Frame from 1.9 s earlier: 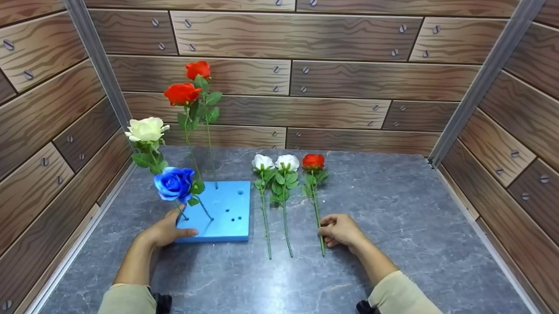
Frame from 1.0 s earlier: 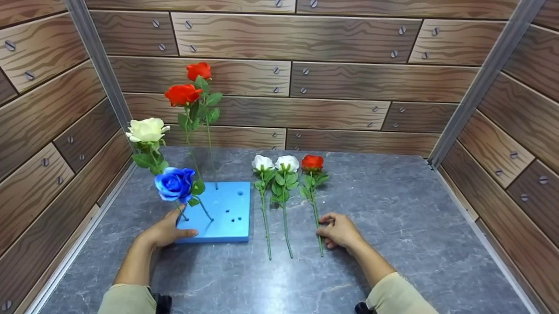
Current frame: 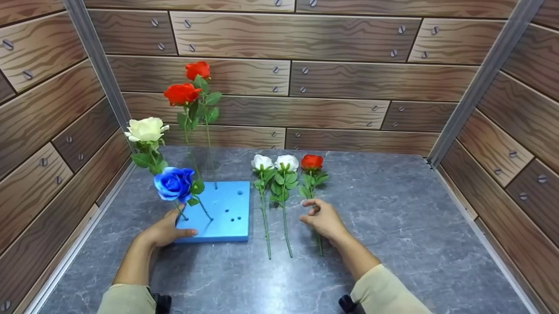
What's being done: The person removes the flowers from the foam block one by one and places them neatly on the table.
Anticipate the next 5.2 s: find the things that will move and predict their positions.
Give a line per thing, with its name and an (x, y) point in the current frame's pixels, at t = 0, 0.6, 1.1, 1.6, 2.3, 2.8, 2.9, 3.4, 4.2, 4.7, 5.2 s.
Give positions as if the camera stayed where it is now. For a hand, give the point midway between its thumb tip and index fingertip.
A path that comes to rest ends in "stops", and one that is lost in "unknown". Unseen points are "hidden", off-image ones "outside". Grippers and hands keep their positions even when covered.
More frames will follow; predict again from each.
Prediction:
blue rose with green stem: (192, 194) (192, 194) (192, 194) (192, 194) (192, 194) (192, 194) (194, 194) (198, 195) (218, 184) (228, 181) (238, 179)
right hand: (310, 215) (284, 209) (256, 205) (234, 206) (217, 211) (215, 215) (215, 216) (214, 218) (220, 209) (226, 202) (232, 198)

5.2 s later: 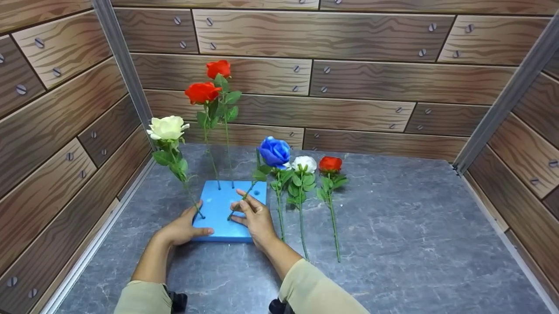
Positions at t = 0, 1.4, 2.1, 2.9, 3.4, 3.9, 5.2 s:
blue rose with green stem: (256, 180) (272, 172) (283, 177) (296, 181) (302, 183) (304, 186) (326, 197)
right hand: (248, 198) (266, 200) (280, 205) (295, 210) (303, 211) (307, 214) (332, 221)

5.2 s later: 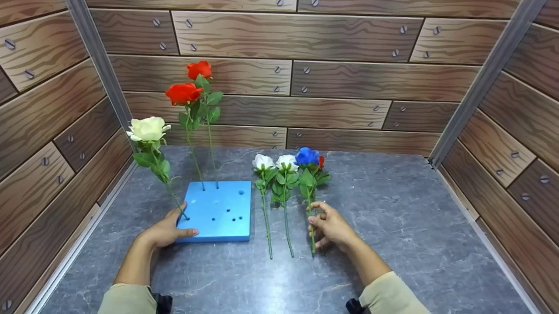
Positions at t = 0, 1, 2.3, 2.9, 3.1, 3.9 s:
blue rose with green stem: (309, 194) (338, 194) (342, 202) stops
right hand: (315, 216) (343, 215) (348, 223) (346, 223) (346, 223) (347, 211)

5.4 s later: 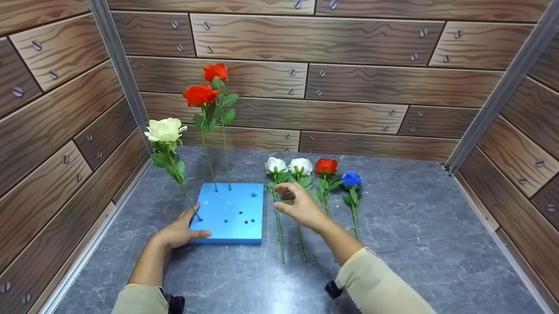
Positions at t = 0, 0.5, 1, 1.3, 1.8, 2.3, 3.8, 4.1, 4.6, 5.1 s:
cream rose with long green stem: (177, 174) (177, 174) (177, 174) (177, 174) (177, 174) (177, 174) (193, 175) (203, 172) (220, 164) (230, 165)
right hand: (282, 199) (255, 204) (233, 205) (221, 207) (211, 207) (207, 208) (209, 208) (210, 206) (218, 199) (223, 196)

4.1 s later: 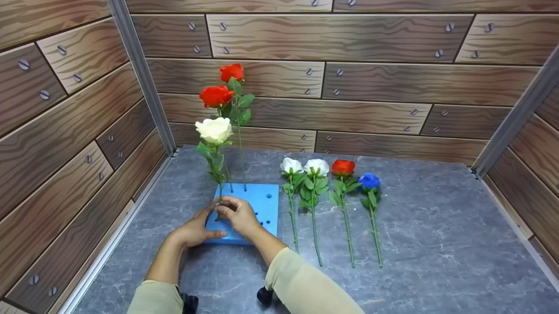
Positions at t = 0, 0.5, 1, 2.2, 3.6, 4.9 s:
cream rose with long green stem: (218, 173) (235, 165) (245, 166) (265, 167) hidden (321, 188)
right hand: (226, 206) (233, 200) (238, 197) (257, 195) unknown

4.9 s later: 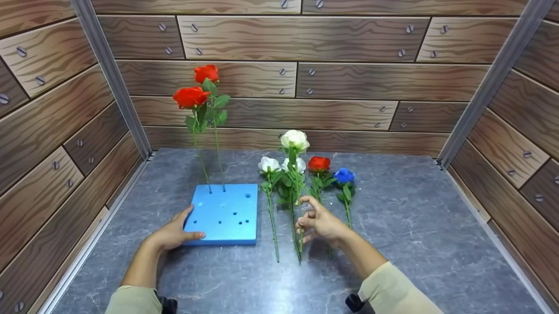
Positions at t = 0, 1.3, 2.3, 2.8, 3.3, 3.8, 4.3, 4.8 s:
cream rose with long green stem: (296, 184) (336, 186) (364, 193) (372, 198) (374, 202) stops
right hand: (305, 214) (343, 216) (371, 220) (377, 222) (383, 223) stops

